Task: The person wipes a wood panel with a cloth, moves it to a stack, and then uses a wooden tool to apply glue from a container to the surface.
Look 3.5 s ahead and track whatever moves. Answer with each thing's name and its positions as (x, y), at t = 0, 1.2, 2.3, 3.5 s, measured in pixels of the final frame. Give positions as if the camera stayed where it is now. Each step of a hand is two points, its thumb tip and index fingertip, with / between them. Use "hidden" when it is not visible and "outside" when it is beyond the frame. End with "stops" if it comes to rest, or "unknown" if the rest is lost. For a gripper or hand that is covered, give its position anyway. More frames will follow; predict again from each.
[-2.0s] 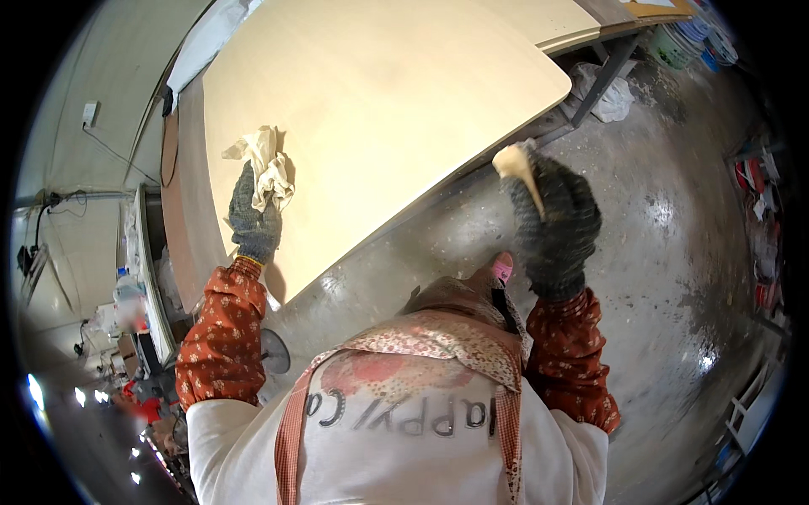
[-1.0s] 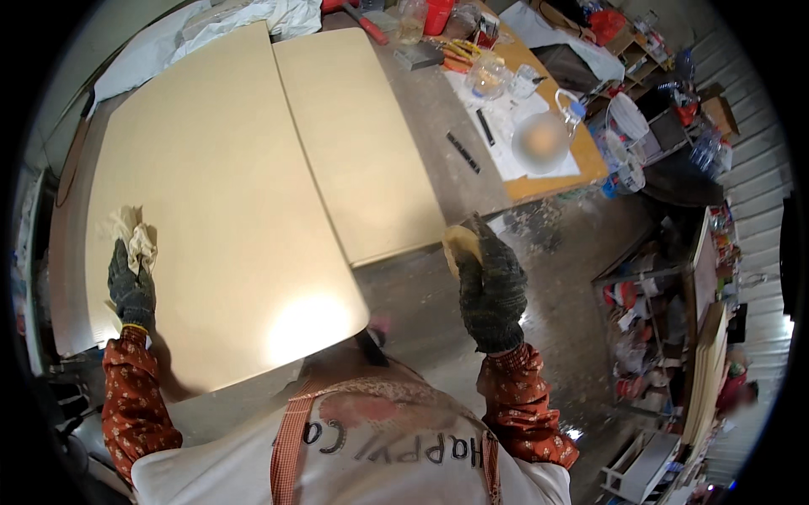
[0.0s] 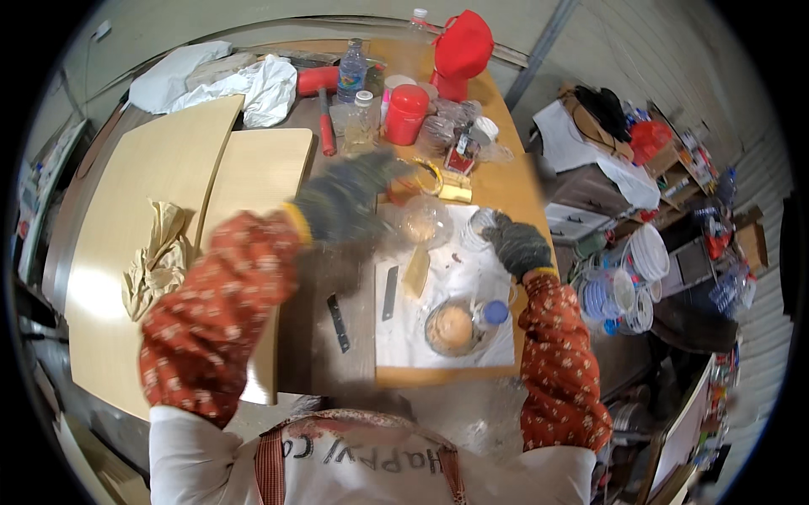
small cup of tan paste: (421, 227) hidden outside (122, 427)
small wooden spatula: hidden hidden (168, 504) (139, 439)
left hand: (395, 235)/(413, 165) (436, 231)/(448, 203) outside/(148, 498) (133, 443)/(129, 410)
right hand: (486, 235)/(498, 220) (459, 230)/(457, 196) outside/(173, 504) (141, 456)/(146, 449)

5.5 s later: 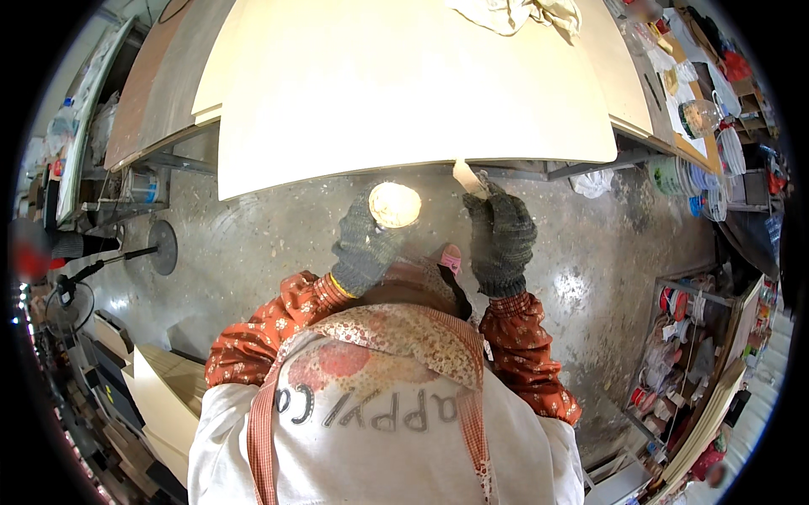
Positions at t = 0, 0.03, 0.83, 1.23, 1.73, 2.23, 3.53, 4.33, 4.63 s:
small cup of tan paste: (394, 205) (394, 204) (388, 203) (388, 199) (387, 198) (391, 199) (375, 195) (381, 199) (386, 197)
small wooden spatula: (469, 179) (472, 179) (469, 178) (473, 170) (492, 171) (486, 166) (421, 175) (456, 171) (439, 172)
left hand: (412, 224)/(385, 190) (412, 224)/(385, 190) (407, 218)/(379, 186) (406, 218)/(379, 185) (406, 216)/(379, 184) (404, 217)/(376, 185) (390, 212)/(360, 182) (393, 215)/(368, 187) (401, 215)/(375, 183)
right hand: (469, 198)/(481, 180) (470, 199)/(482, 181) (476, 194)/(483, 182) (486, 190)/(468, 191) (501, 191)/(483, 190) (495, 197)/(493, 193) (419, 199)/(426, 200) (459, 200)/(462, 189) (443, 198)/(454, 183)

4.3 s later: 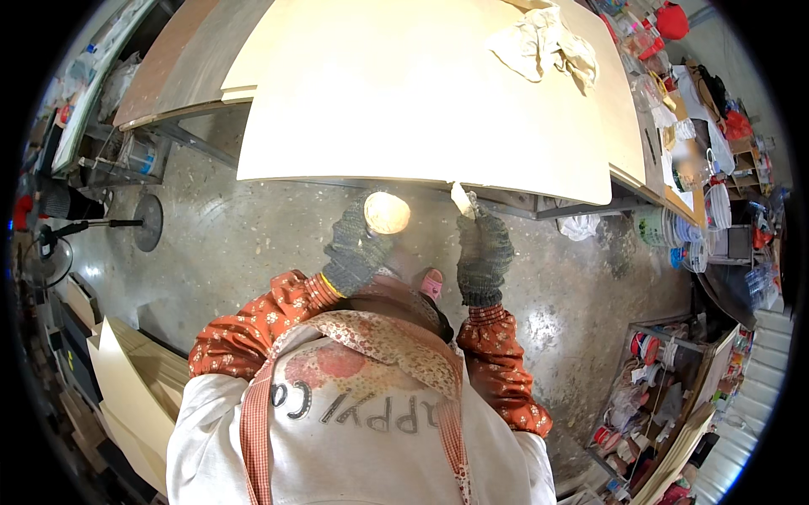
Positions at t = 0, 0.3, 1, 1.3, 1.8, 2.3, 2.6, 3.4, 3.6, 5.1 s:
small cup of tan paste: (387, 213) (393, 213) (394, 212) (393, 211) (402, 207) (401, 209) (403, 209) (403, 212) (405, 213) (385, 205)
small wooden spatula: (461, 198) (446, 197) (468, 200) (488, 202) (479, 200) (514, 207) (533, 209) (474, 199) (479, 201) (407, 193)
left hand: (395, 231)/(376, 200) (404, 232)/(384, 197) (404, 230)/(385, 195) (406, 231)/(384, 195) (414, 232)/(391, 193) (414, 230)/(393, 194) (412, 229)/(391, 194) (414, 232)/(393, 194) (415, 230)/(397, 196) (402, 217)/(379, 189)
right hand: (461, 226)/(465, 216) (447, 221)/(458, 209) (466, 224)/(473, 215) (486, 218)/(487, 215) (479, 228)/(477, 223) (511, 229)/(502, 224) (532, 233)/(522, 223) (480, 232)/(485, 225) (491, 230)/(488, 226) (408, 222)/(413, 205)

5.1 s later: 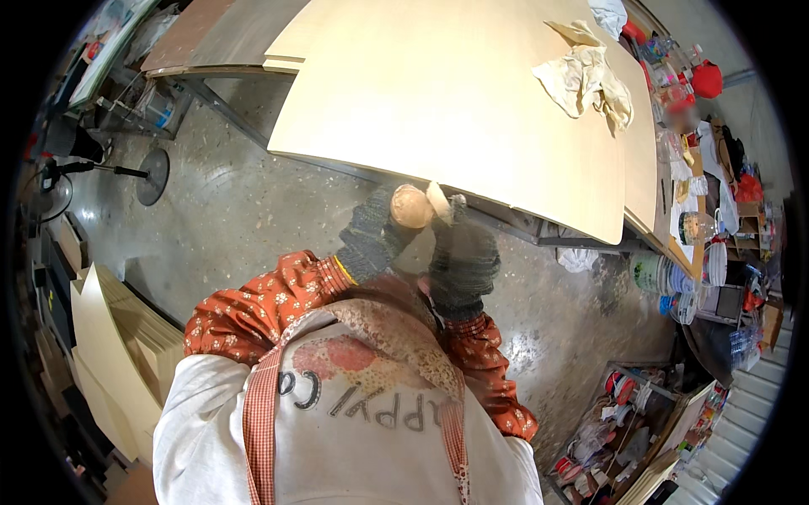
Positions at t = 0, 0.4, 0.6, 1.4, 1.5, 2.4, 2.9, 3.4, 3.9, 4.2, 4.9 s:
small cup of tan paste: (411, 207) (410, 205) (406, 203) (393, 197) (397, 197) (403, 206) (404, 207) (401, 206) (398, 205) (394, 203) (413, 210)
small wooden spatula: (439, 201) (455, 200) (427, 191) (444, 189) (431, 186) (472, 206) (465, 206) (434, 194) (458, 197) (477, 203) (502, 217)
left hand: (425, 223)/(407, 190) (417, 219)/(404, 190) (421, 220)/(404, 187) (406, 218)/(383, 183) (409, 219)/(386, 182) (415, 222)/(397, 191) (416, 225)/(399, 192) (411, 224)/(398, 192) (408, 223)/(390, 189) (406, 221)/(389, 185) (419, 229)/(407, 191)
right hand: (434, 230)/(442, 214) (447, 223)/(457, 200) (434, 215)/(440, 190) (442, 206)/(450, 180) (439, 204)/(447, 180) (467, 225)/(477, 212) (480, 248)/(480, 230) (440, 220)/(435, 215) (452, 217)/(454, 208) (472, 221)/(471, 215) (493, 247)/(489, 241)

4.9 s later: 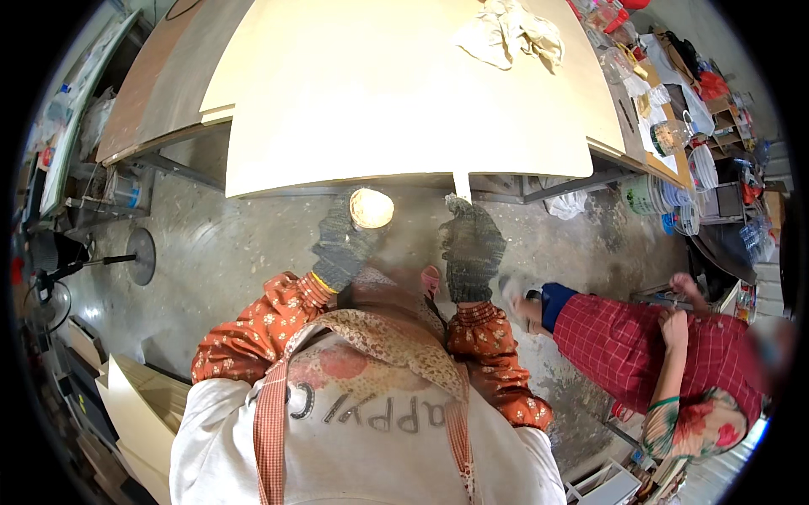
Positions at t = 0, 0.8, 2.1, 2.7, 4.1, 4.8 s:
small cup of tan paste: (370, 208) (373, 209) (413, 226) (477, 207) (524, 102) (461, 140)
small wooden spatula: (461, 187) (474, 183) (513, 206) (597, 192) hidden (627, 79)
left hand: (383, 224)/(359, 193) (383, 224)/(358, 195) (449, 245)/(446, 198) (549, 220)/(545, 176) (604, 103)/(568, 52) (576, 132)/(550, 62)
right hand: (462, 218)/(457, 214) (489, 204)/(500, 199) (523, 230)/(509, 228) (597, 225)/(600, 204) (597, 6)/(598, 9) (642, 107)/(639, 97)

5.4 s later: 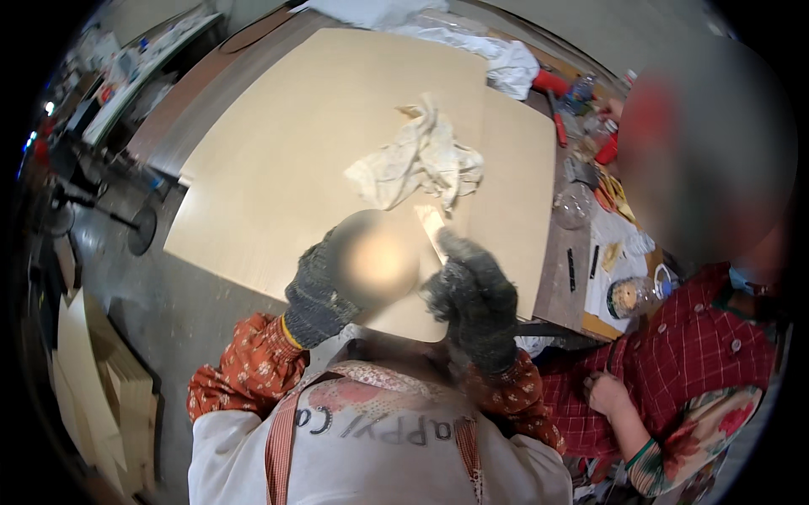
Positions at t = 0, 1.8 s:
small cup of tan paste: (379, 259) (622, 219)
left hand: (396, 284)/(379, 220) (309, 283)/(268, 237)
right hand: (453, 274)/(444, 239) (559, 204)/(585, 182)

